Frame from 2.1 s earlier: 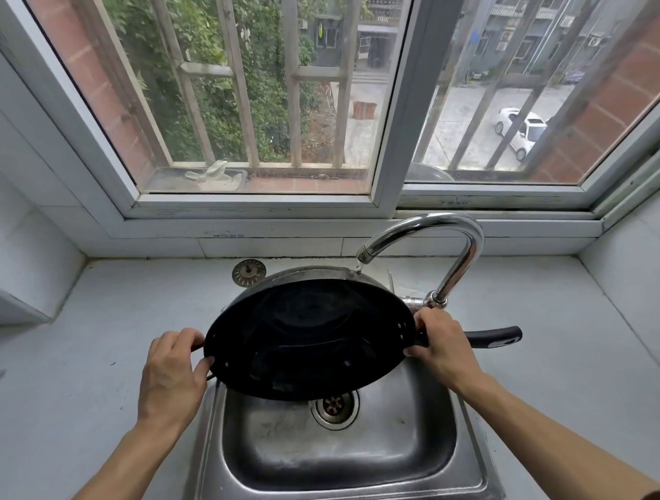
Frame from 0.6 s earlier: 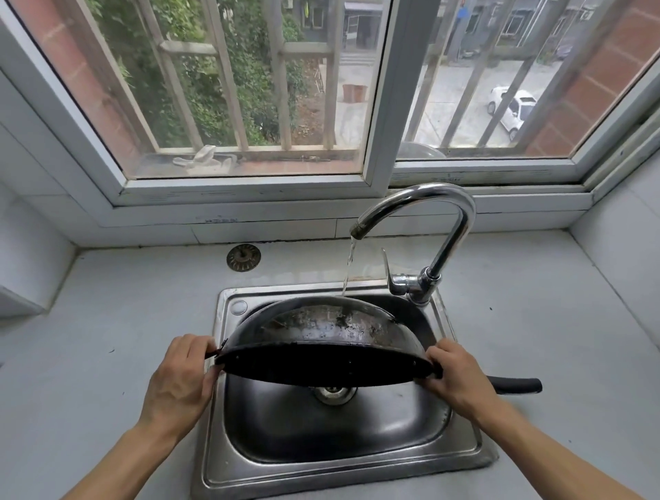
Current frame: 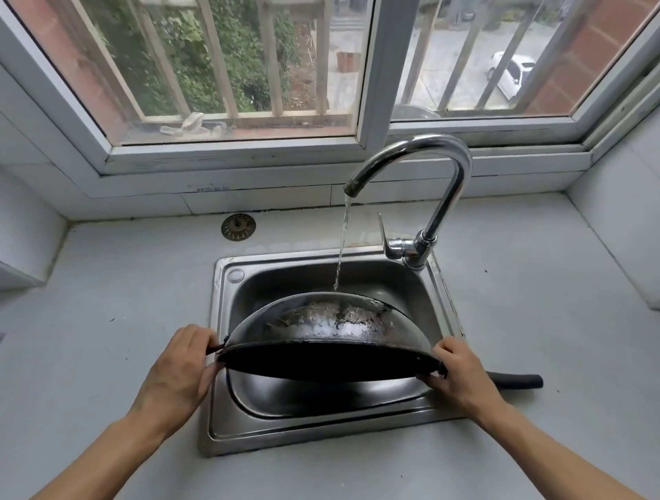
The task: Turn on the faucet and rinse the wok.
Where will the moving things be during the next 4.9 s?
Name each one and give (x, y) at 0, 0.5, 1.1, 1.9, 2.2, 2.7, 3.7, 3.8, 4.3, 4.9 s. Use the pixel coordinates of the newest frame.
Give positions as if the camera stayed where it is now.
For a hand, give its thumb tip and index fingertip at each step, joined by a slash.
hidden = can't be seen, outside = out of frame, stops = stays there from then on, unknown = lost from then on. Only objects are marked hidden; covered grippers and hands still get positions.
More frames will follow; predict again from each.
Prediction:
black wok with long handle: (330, 338) (331, 361) (334, 368) (333, 367) (345, 381) (339, 360) (332, 365) (330, 360) (333, 333) (336, 299)
left hand: (220, 363)/(215, 354) (208, 386)/(210, 374) (212, 379)/(213, 367) (209, 396)/(206, 388) (217, 405)/(217, 385) (205, 345)/(210, 321) (189, 397)/(205, 320) (190, 390)/(210, 310) (204, 363)/(219, 291) (212, 323)/(226, 266)
right hand: (421, 378)/(437, 373) (446, 388)/(443, 378) (447, 370)/(447, 377) (448, 396)/(441, 382) (459, 399)/(455, 389) (459, 361)/(457, 353) (464, 352)/(458, 336) (463, 349)/(459, 332) (457, 334)/(452, 318) (456, 316)/(451, 303)

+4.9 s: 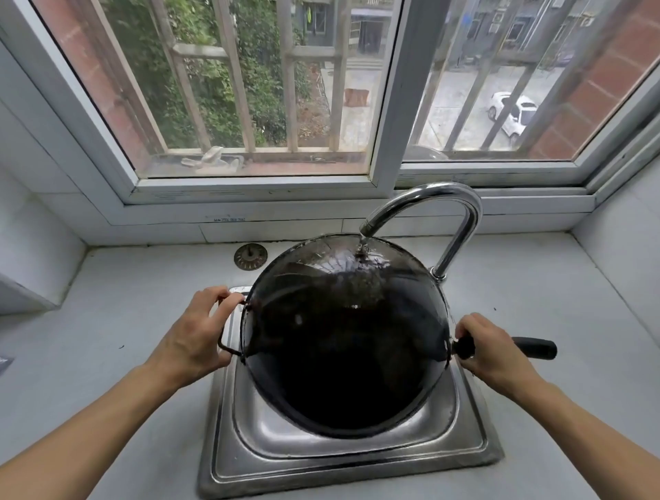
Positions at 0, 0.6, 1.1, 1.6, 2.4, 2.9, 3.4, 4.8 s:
black wok with long handle: (346, 335) (368, 355) (356, 356) (352, 337) (358, 314) (382, 313) (376, 316) (307, 314)
left hand: (222, 354)/(240, 298) (250, 316)/(257, 307) (255, 336)/(252, 334) (249, 315)/(248, 311) (261, 285)/(257, 286) (288, 272)/(284, 273) (278, 281)/(276, 277) (198, 313)/(193, 315)
right hand: (467, 356)/(463, 343) (493, 369)/(483, 356) (476, 370)/(468, 359) (470, 353)/(464, 340) (470, 343)/(464, 324) (491, 356)/(489, 340) (487, 354)/(483, 337) (427, 314)/(420, 296)

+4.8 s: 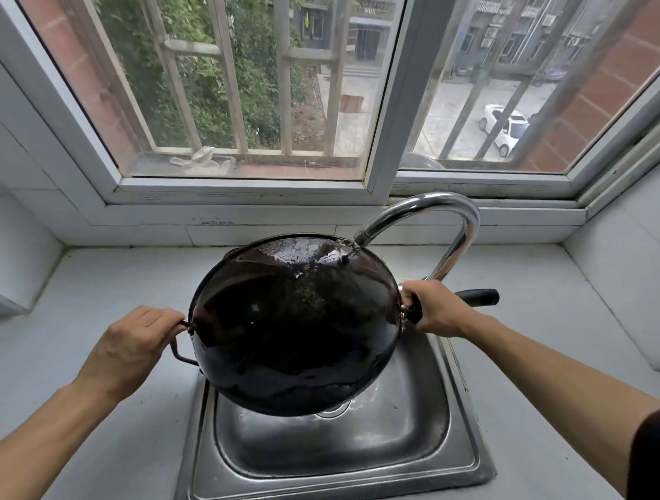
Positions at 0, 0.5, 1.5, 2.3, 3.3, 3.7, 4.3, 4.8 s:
black wok with long handle: (296, 325) (307, 324) (365, 317) (351, 394) (323, 385) stops
left hand: (180, 322)/(175, 324) (195, 318)/(191, 319) (269, 286)/(261, 287) (234, 362)/(227, 354) (204, 375)/(191, 382) (207, 384)/(198, 391) (195, 411)/(216, 353) (204, 416)/(218, 333)
right hand: (420, 326)/(414, 307) (434, 327)/(427, 312) (484, 353)/(474, 337) (477, 373)/(471, 365) (449, 376)/(439, 365) (441, 393)/(433, 370) (405, 350)/(403, 328) (374, 302)/(381, 268)

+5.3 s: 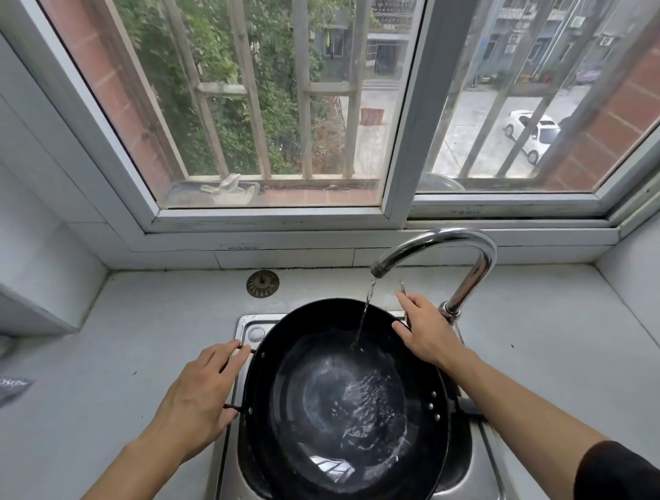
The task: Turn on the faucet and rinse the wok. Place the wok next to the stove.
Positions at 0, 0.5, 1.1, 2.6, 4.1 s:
black wok with long handle: (345, 404) (344, 410) (345, 413) (340, 356) (326, 336)
left hand: (232, 431)/(245, 356) (232, 428)/(246, 362) (243, 408)/(274, 344) (226, 382)/(231, 333) (160, 352)/(141, 316)
right hand: (393, 320)/(401, 289) (413, 331)/(406, 303) (474, 434)/(446, 388) (478, 393)/(453, 365) (516, 406)/(515, 378)

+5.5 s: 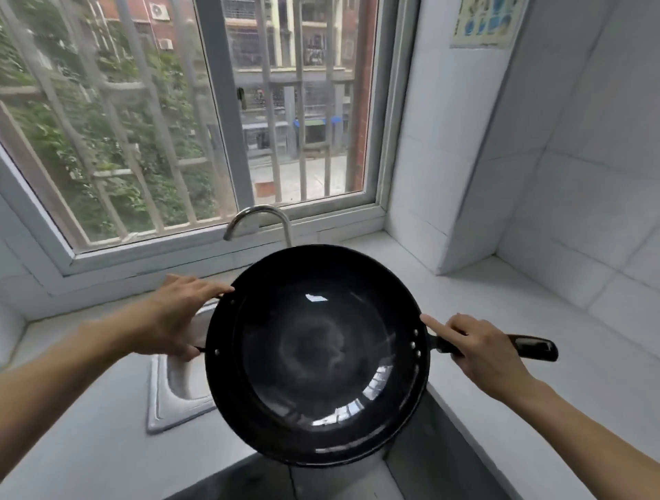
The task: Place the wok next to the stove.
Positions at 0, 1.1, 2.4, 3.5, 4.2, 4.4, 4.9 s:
black wok with long handle: (317, 355) outside hidden hidden hidden hidden hidden
left hand: (200, 357)/(235, 293) outside unknown

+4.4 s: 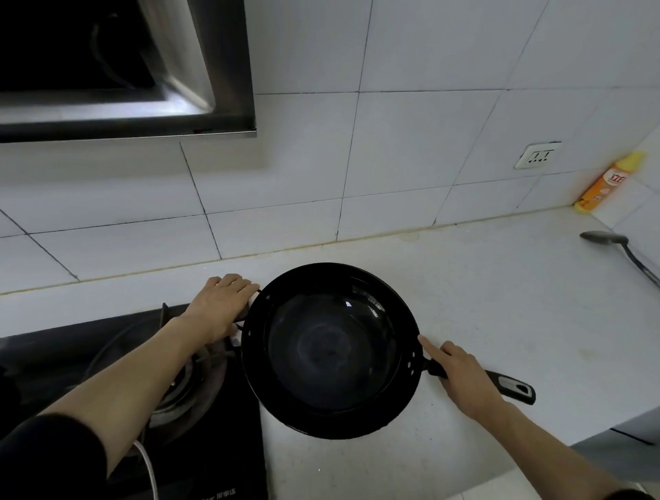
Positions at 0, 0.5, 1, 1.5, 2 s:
black wok with long handle: (331, 350) (330, 347) (364, 361) (368, 369) (371, 378)
left hand: (236, 328)/(258, 284) (319, 355)/(329, 338) (365, 461)/(365, 431) outside/(403, 478) outside
right hand: (448, 381)/(423, 335) (411, 435)/(415, 375) outside/(393, 460) outside/(400, 454) outside/(391, 459)

